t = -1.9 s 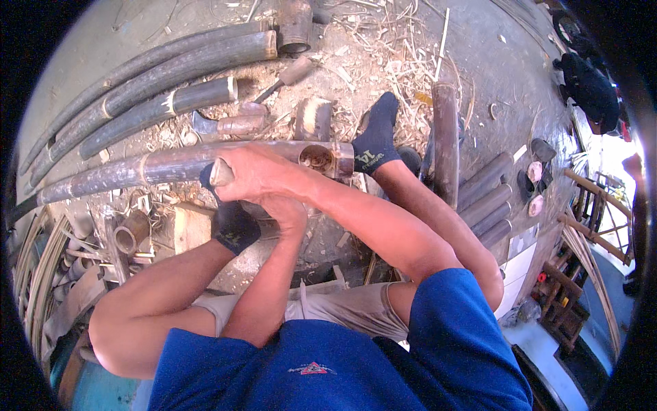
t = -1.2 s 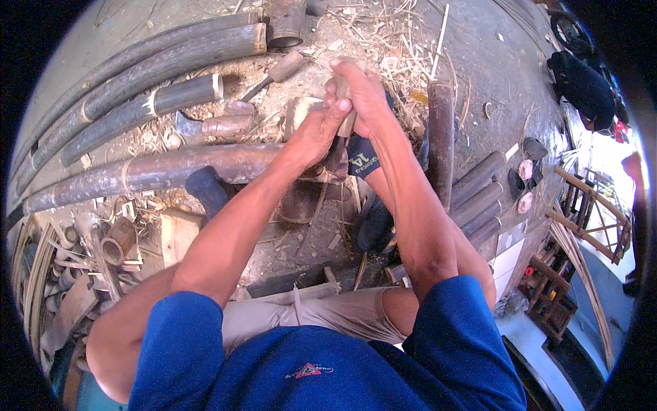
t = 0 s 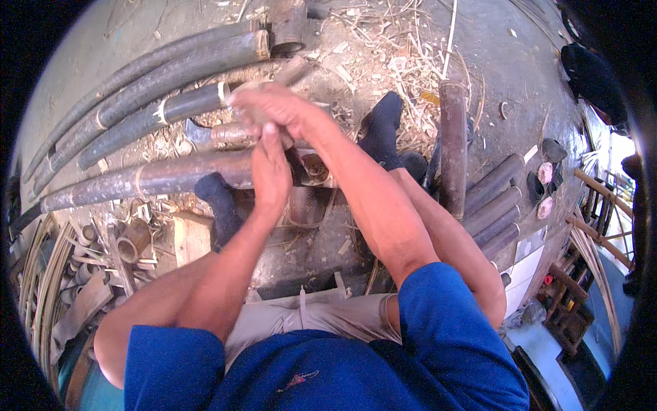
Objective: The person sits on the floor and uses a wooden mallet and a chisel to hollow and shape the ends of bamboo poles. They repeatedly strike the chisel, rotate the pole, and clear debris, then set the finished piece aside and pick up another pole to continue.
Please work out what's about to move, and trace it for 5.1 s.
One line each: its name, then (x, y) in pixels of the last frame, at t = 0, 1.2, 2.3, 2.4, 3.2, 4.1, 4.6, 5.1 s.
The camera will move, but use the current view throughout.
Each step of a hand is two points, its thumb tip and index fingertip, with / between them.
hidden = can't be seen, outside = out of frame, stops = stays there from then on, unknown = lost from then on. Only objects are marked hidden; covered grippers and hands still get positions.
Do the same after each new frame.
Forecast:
curved carving knife with wooden handle: (284, 144) (332, 137) (372, 207) (366, 208) (331, 201) (277, 221) (303, 249) (291, 236)
dark green-black bamboo section: (152, 116) (152, 116) (152, 116) (152, 116) (152, 116) (152, 116) (152, 116) (135, 136)
left hand: (271, 128)/(280, 137) (351, 115)/(335, 144) (428, 166)/(374, 159) (419, 166)/(372, 157) (321, 172)/(293, 136) (288, 170)/(284, 141) (182, 89)/(174, 99) (131, 114)/(150, 103)
right hand: (230, 106)/(237, 111) (363, 84)/(356, 86) (373, 195)/(398, 171) (358, 200)/(379, 180) (324, 207)/(331, 191) (291, 175)/(283, 182) (293, 247)/(305, 234) (291, 240)/(300, 227)

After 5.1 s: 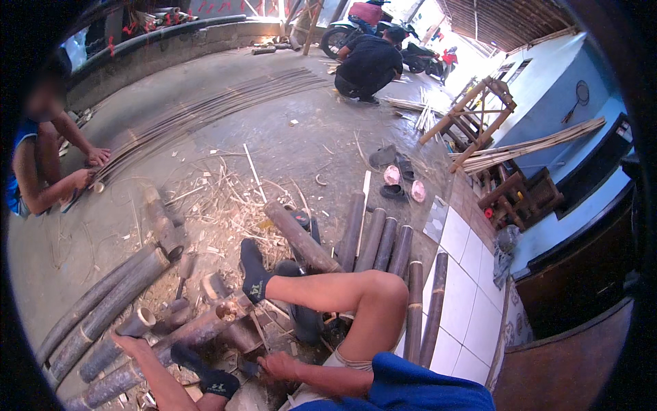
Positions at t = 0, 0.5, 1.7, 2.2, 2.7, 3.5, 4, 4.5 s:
dark green-black bamboo section: (116, 344) (110, 332) (182, 270) (179, 273) (182, 274) (179, 272) (162, 252) (124, 261)
left hand: (107, 327)/(116, 320) (96, 325)/(93, 322) (220, 265)/(178, 248) (223, 274)/(187, 251) (226, 280)/(194, 258) (225, 291)/(205, 275) (195, 280)/(172, 251) (158, 281)/(148, 259)
right hand: (264, 374)/(264, 363) (258, 363)/(260, 349) (116, 170)/(171, 97) unknown

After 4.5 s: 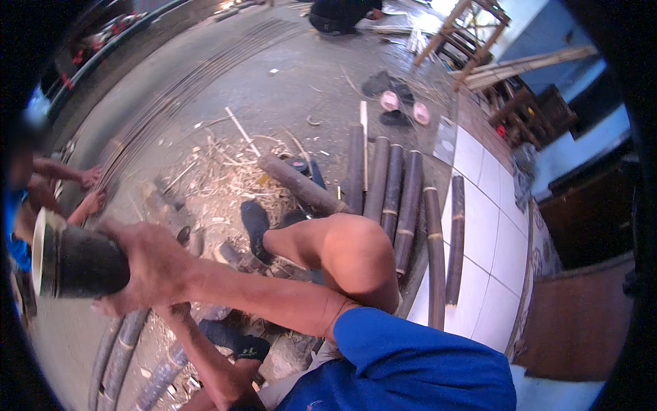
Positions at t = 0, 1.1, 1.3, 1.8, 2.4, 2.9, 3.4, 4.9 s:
dark green-black bamboo section: (121, 267) (126, 254) (121, 253) (117, 251) (110, 258) (43, 237) (179, 270) (185, 311)
left hand: (163, 271)/(152, 253) (161, 270)/(148, 254) (155, 261)/(141, 250) (149, 260)/(151, 249) (138, 281)/(137, 250) (112, 251)/(97, 244) (185, 291)/(164, 267) (196, 301)/(181, 296)
right hand: (108, 314)/(103, 240) (115, 302)/(103, 226) (103, 310)/(93, 236) (124, 328)/(82, 243) (104, 311)/(96, 224) (74, 351)/(41, 233) (383, 255)/(388, 257) (238, 310)/(249, 270)

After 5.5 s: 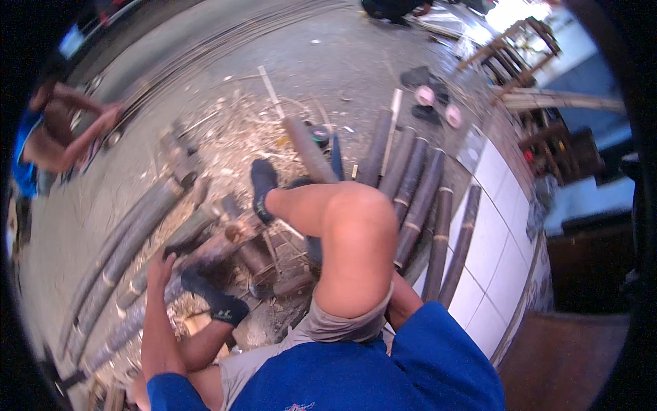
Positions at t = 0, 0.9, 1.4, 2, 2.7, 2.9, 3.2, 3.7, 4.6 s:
dark green-black bamboo section: (169, 252) (156, 243) stops
brown bamboo section: (439, 249) (439, 249) (439, 249) (445, 262) (450, 191) (315, 257) (284, 157) (195, 176) (157, 189)
left hand: (173, 255)/(163, 245) (181, 272)/(173, 265) (181, 270)/(172, 266) (182, 267)/(173, 262) (319, 234)/(325, 195) (316, 247)/(344, 204) (264, 216)/(224, 163) (242, 208)/(206, 161) (223, 200)/(194, 185)
right hand: (302, 242)/(308, 216) (355, 265)/(373, 246) (382, 270)/(403, 260) (407, 291)/(431, 282) (444, 272)/(448, 238) (424, 307)/(401, 249) (502, 150)/(461, 82) (99, 112)/(136, 48) (93, 185)/(107, 130)

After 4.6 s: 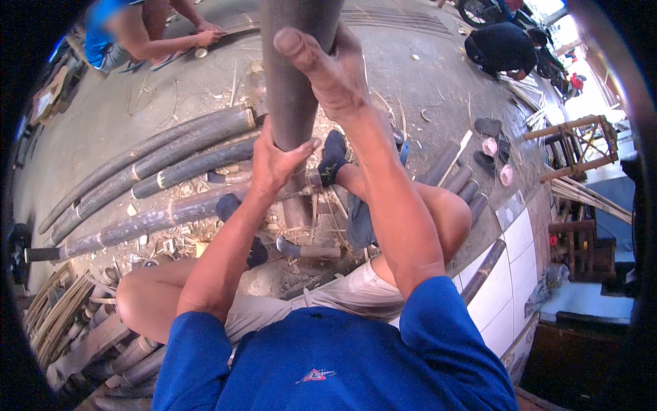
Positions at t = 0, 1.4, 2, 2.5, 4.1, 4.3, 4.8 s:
long bamboo pole with carved hole: (190, 210) (190, 210) (190, 210) (190, 210) (191, 226) stops
brown bamboo section: (294, 92) (457, 268) (452, 261) hidden hidden hidden hidden
short dark bamboo peg section: (42, 254) (42, 254) (42, 254) (42, 254) (46, 241) stops
left hand: (317, 142)/(291, 119) (150, 125)/(154, 124) (191, 221)/(184, 220) (229, 217)/(227, 214) (159, 218)/(173, 220) (160, 214)/(175, 215) (154, 214)/(168, 214)
right hand: (279, 40)/(281, 19) (436, 292)/(441, 298) (427, 293)/(431, 303) (506, 216)/(509, 211) (250, 220)/(240, 189) stops

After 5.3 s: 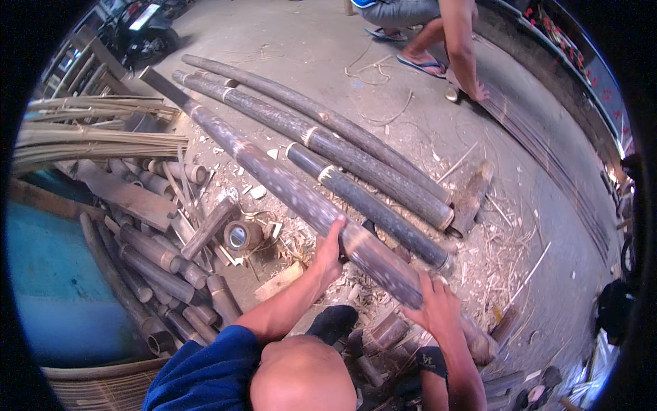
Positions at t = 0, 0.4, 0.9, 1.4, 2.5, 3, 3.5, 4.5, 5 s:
long bamboo pole with carved hole: (361, 247) (348, 231) (426, 305) (433, 305) (464, 340) (460, 343) (386, 278) (391, 264) (391, 264)
short dark bamboo peg section: (164, 87) (166, 129) (217, 162) (224, 172) (258, 182) (260, 178) (261, 209) (262, 234) (261, 240)
left hand: (336, 211)/(335, 217) (313, 190)/(315, 195) (389, 267)/(392, 275) (229, 185)/(198, 189) (261, 182)/(248, 167) (264, 183)/(253, 168) (249, 223)/(254, 197) (207, 233)/(218, 205) (175, 249)/(190, 216)
right hand: (405, 311)/(423, 268) (479, 361)/(499, 332) (397, 312)/(416, 278) (422, 325)/(438, 290) (438, 325)/(461, 310) (400, 276)/(410, 271) (356, 183)/(334, 125) (184, 187)/(211, 205) (184, 195)/(212, 217)

